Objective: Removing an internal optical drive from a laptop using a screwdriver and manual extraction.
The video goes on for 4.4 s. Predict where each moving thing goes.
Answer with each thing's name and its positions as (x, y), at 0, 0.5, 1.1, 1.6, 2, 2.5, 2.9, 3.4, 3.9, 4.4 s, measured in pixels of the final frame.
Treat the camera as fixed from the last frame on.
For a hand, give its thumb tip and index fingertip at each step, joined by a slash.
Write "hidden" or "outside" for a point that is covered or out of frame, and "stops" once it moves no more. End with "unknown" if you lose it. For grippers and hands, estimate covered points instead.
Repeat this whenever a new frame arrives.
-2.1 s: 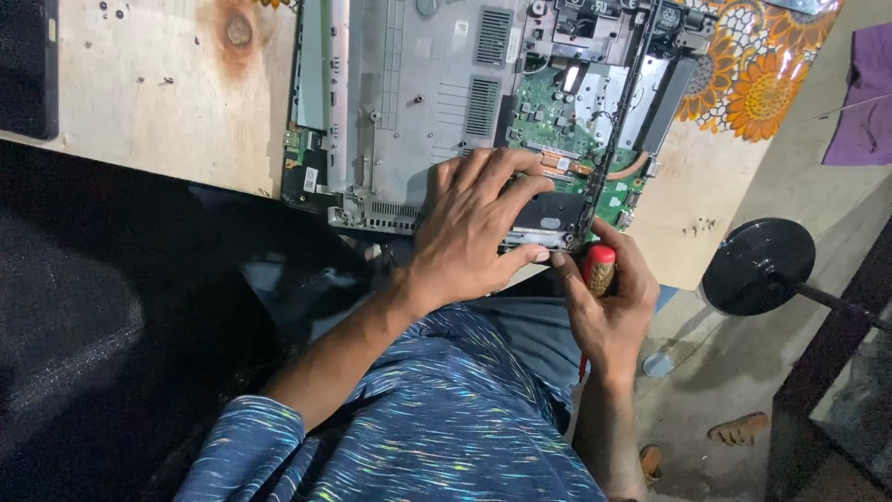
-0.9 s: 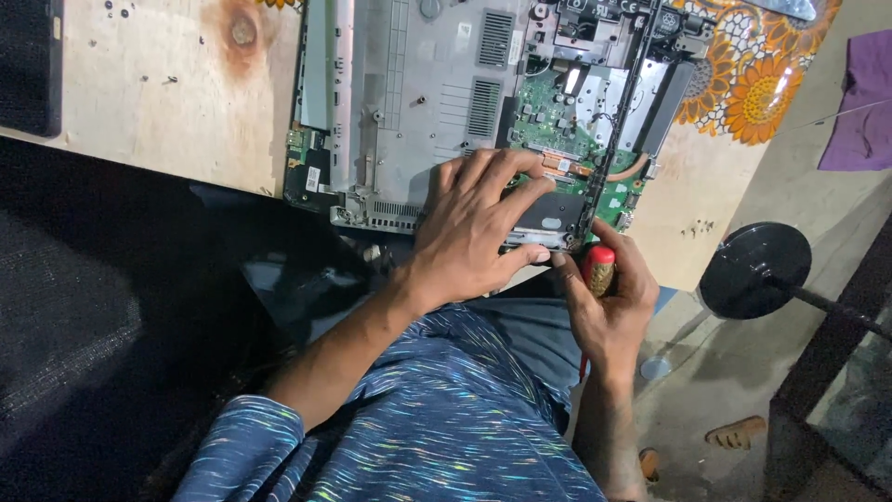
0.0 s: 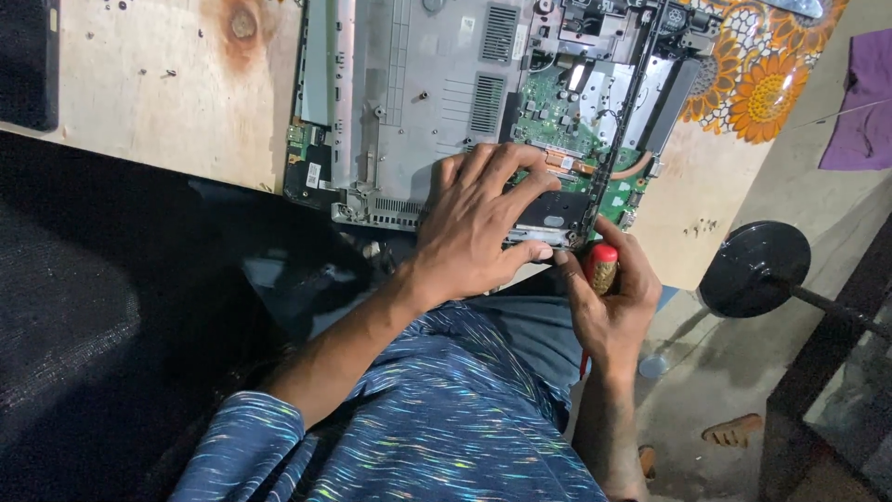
red-handled screwdriver: (599, 284) (600, 286) (598, 285) (680, 331) (657, 319) (641, 296) (643, 290) (596, 284) stops
grey laptop bottom case: (467, 103) (467, 103) (467, 103) (469, 106) (489, 115) (501, 112) stops
left hand: (552, 253)/(551, 187) (550, 256)/(548, 186) (510, 257)/(523, 199) (497, 243)/(495, 234) (515, 251)/(517, 239) (521, 242)/(531, 220) (520, 250)/(533, 206) (524, 251)/(538, 208) (535, 251)/(555, 211) (520, 244)/(565, 190)
right hand: (561, 257)/(595, 220) (562, 257)/(596, 221) (563, 258)/(597, 221) (706, 336)/(773, 289) (700, 356)/(786, 388) (660, 332)/(753, 349) (662, 324)/(757, 344) (602, 327)/(677, 331) (676, 375)/(645, 321) (616, 338)/(660, 291)

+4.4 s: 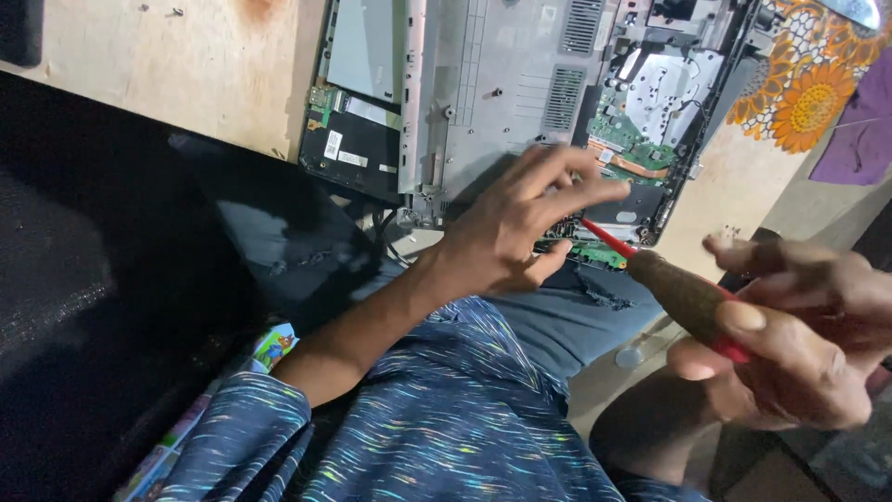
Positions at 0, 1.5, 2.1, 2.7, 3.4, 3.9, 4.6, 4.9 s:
red-handled screwdriver: (666, 284) (662, 296) (657, 283) (639, 264) (617, 257) (611, 258) (646, 264) (629, 267)
left hand: (555, 236)/(618, 185) (573, 243)/(594, 189) (589, 234)/(588, 222) (538, 227)/(592, 180) (565, 223)/(594, 183) (557, 219)/(594, 177) (539, 220)/(599, 180) (564, 209)/(598, 182)
right hand: (686, 350)/(737, 304) (718, 416)/(722, 380) (701, 312)/(694, 279) (648, 278)/(644, 259) (636, 275)/(625, 252) (627, 292)/(620, 264) (654, 299)/(670, 288) (635, 299)/(654, 297)

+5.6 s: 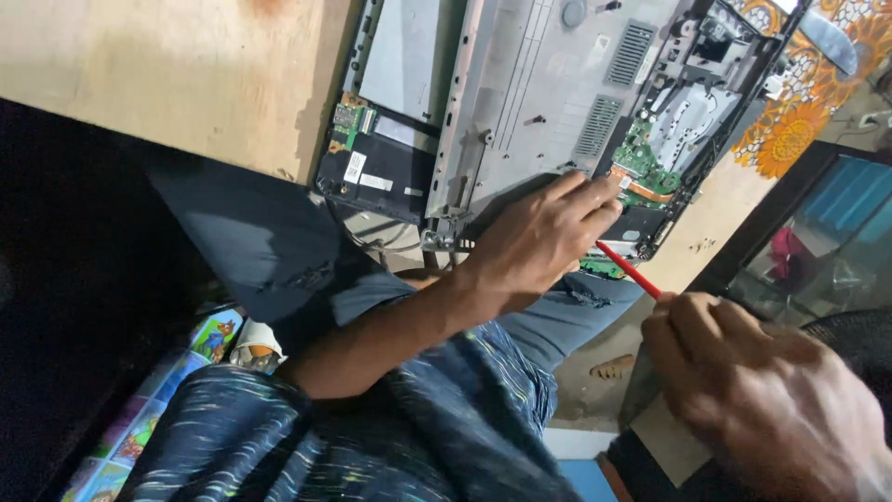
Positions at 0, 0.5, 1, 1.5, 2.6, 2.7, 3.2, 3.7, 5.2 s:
red-handled screwdriver: (658, 294) (705, 334) (769, 362) (759, 369) (753, 342) (739, 337) (740, 309) (739, 308) (777, 344)
left hand: (585, 231)/(618, 206) (632, 266)/(632, 261) (627, 258)/(631, 251) (614, 281)/(639, 246) (647, 272)/(633, 256) (657, 286)/(628, 256) (631, 272)/(628, 261) (607, 252)/(620, 259) (627, 253)/(635, 242)
right hand: (680, 326)/(676, 334) (679, 322)/(699, 315) (766, 381)/outside (811, 426)/(813, 384) (693, 357)/(858, 339) (669, 314)/(735, 301) (645, 273)/(679, 272) (661, 280)/(688, 272) (714, 300)/(724, 296)

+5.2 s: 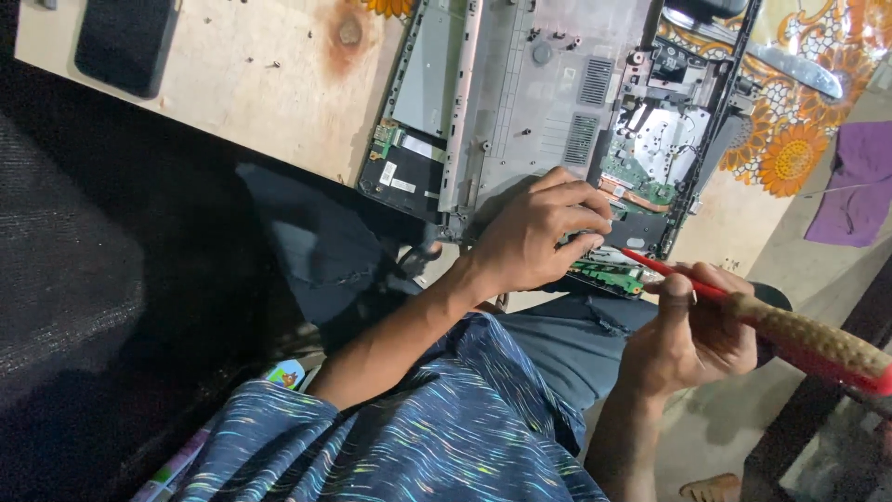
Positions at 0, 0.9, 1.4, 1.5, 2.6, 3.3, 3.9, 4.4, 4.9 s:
red-handled screwdriver: (753, 312) (721, 314) (720, 319) (709, 319) (655, 307) (651, 286) (650, 284) (653, 282) (655, 297)
left hand: (603, 239)/(608, 228) (309, 116)/(303, 103) (306, 116)/(299, 96) (303, 116)/(298, 93) (572, 261)/(571, 231) (586, 250)/(595, 241) (586, 248)/(590, 238) (606, 281)/(639, 246) (622, 291)/(681, 270)
right hand: (682, 271)/(697, 272) (662, 282)/(681, 283) (654, 281)/(678, 279) (651, 281)/(702, 285) (604, 276)/(614, 281) (663, 330)/(727, 331) (673, 341)/(725, 325) (696, 322)/(710, 287) (662, 343)/(692, 310)

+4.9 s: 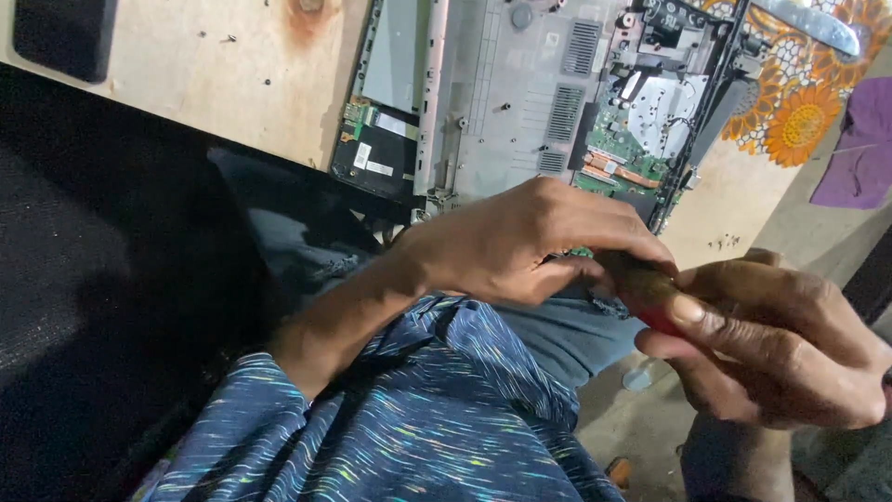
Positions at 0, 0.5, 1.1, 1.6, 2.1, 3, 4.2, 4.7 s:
red-handled screwdriver: (641, 289) (630, 283) (641, 282) (633, 278) (608, 277) (589, 253) (603, 253) (608, 261)
left hand: (607, 280)/(669, 260) (632, 289)/(637, 266) (616, 280)/(679, 271) (644, 275)/(645, 269) (570, 316)/(536, 295) (517, 222)/(533, 242) (521, 231)/(551, 227) (565, 264)/(559, 248)
right hand: (648, 337)/(680, 303) (652, 323)/(650, 330) (650, 333)/(667, 289) (692, 308)/(661, 313) (652, 309)/(638, 286) (614, 299)/(594, 263) (640, 298)/(613, 255) (623, 282)/(617, 273)

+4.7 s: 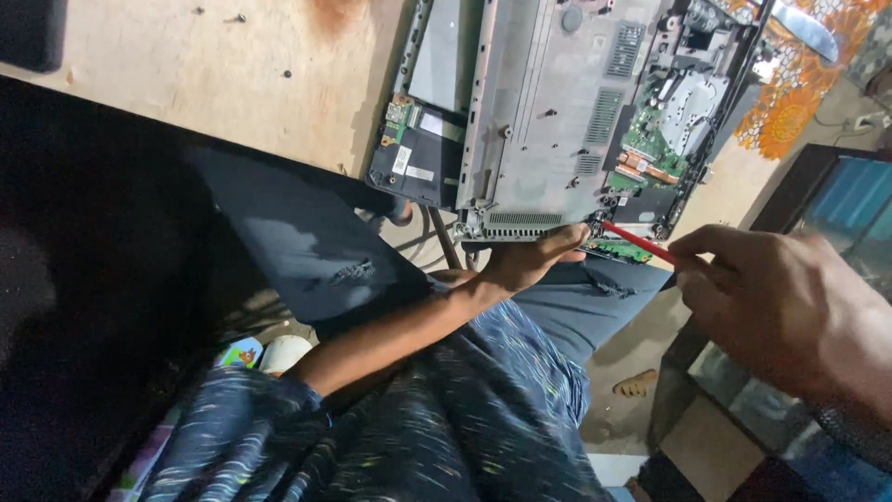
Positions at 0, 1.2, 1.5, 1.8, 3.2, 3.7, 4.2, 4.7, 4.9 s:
red-handled screwdriver: (669, 258) (648, 261) (661, 263) (674, 266) (653, 255) (673, 257) (731, 311) (783, 317) (755, 296)
left hand: (589, 252)/(582, 237) (576, 249)/(587, 223) (581, 234)/(588, 221) (579, 252)/(590, 229) (598, 265)/(580, 241) (568, 268)/(581, 239) (576, 266)/(580, 255) (617, 280)/(622, 274) (668, 304)/(675, 274)
right hand: (693, 279)/(673, 267) (684, 307)/(668, 262) (660, 271)/(694, 288) (699, 310)/(693, 263) (679, 290)/(675, 255) (711, 332)/(681, 260) (734, 334)/(749, 300) (843, 346)/(859, 344) (829, 306)/(848, 289)

